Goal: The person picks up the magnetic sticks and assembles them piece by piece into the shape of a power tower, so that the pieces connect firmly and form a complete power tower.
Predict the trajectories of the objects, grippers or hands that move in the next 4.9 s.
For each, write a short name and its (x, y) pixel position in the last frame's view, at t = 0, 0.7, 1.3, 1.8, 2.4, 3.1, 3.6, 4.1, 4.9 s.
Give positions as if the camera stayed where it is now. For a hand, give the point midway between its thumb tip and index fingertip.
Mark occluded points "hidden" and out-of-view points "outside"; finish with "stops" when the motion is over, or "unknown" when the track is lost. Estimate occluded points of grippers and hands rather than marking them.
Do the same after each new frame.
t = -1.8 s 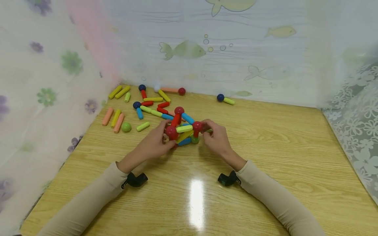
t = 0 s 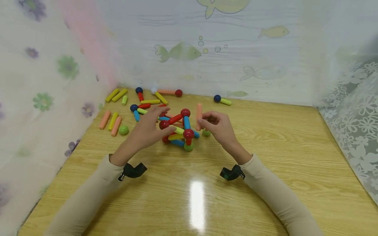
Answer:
long peach magnetic stick: (200, 117) (192, 128) (187, 133) (183, 137) (182, 137) (179, 138) (179, 138) stops
short blue magnetic stick: (196, 134) (195, 137) (194, 139) (191, 145) (189, 146) (200, 139) (194, 115) (191, 118) (192, 123)
green magnetic ball: (206, 132) (206, 132) (206, 132) (206, 132) (206, 132) (206, 132) (206, 132) (205, 123) (203, 108)
left hand: (172, 117) (169, 122) (168, 121) (163, 116) (166, 129) (169, 133) unknown
right hand: (196, 120) (189, 133) (191, 126) (189, 121) (192, 139) (197, 140) (193, 115) (190, 118) (200, 110)

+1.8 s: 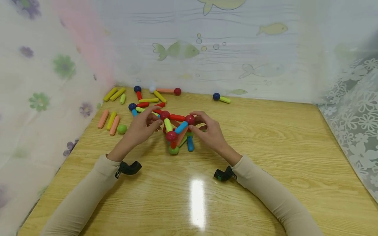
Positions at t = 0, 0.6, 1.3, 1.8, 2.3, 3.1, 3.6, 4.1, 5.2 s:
short blue magnetic stick: (190, 144) (188, 145) (199, 138) (192, 114) (190, 117) (191, 122) stops
green magnetic ball: (204, 132) (204, 132) (204, 132) (204, 132) (203, 122) (201, 106) (190, 112) stops
short lime magnetic stick: (139, 128) (139, 128) (139, 128) (139, 128) (139, 128) (139, 128) (139, 128) (139, 128) (163, 124)
left hand: (161, 115) (165, 129) (167, 132) unknown
right hand: (188, 120) (191, 137) (196, 139) (192, 113) (188, 117) (198, 108) (189, 113) (188, 115) (202, 103)

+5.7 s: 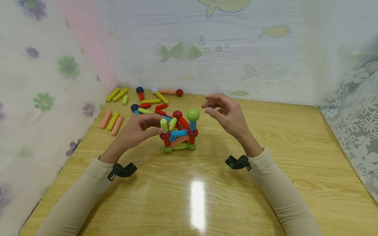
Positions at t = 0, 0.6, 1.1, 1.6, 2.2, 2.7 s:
green magnetic ball: hidden (121, 130) (155, 111) (163, 117) stops
left hand: (162, 125) (125, 130) (153, 111) (162, 117) stops
right hand: (205, 104) (204, 105) (202, 106) (206, 103) (228, 96) (222, 98)

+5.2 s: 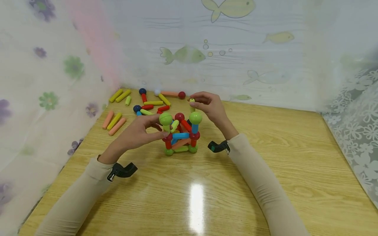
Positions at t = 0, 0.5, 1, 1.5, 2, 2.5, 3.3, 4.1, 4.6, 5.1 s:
short lime magnetic stick: (193, 104) (180, 106) (178, 109) stops
navy magnetic ball: (189, 121) hidden hidden hidden hidden hidden (169, 100) (176, 100) (179, 100) (180, 101)
left hand: (167, 129) (167, 130) (167, 130) (164, 128) (168, 120) (174, 124) (168, 100) (175, 98) stops
right hand: (189, 101) (178, 102) (175, 106) (177, 107) (195, 108) (198, 112) (199, 113) stops

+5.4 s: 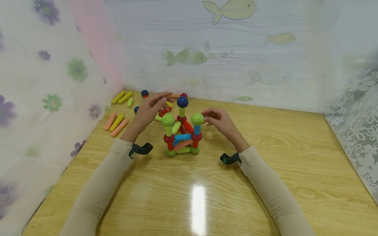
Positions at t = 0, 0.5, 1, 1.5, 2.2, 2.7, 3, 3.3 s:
left hand: (168, 98) (137, 106) (140, 111) (138, 112) (136, 114) (136, 108) (143, 110) (145, 104)

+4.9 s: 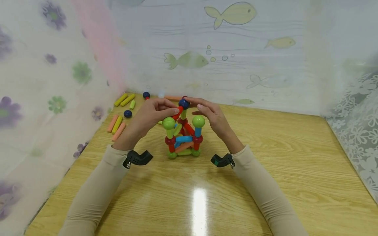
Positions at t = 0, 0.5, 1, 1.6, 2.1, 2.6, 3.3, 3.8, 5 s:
short blue magnetic stick: hidden hidden (144, 125) (147, 116) (158, 103) (178, 116) (185, 122) stops
left hand: (176, 111) (171, 109) (146, 117) (148, 116) (156, 105) (173, 117) (182, 124) (182, 123) (130, 114)
right hand: (190, 103) (192, 103) (202, 104) (204, 108) (202, 109) (200, 112) (196, 121) (196, 120) (200, 116)

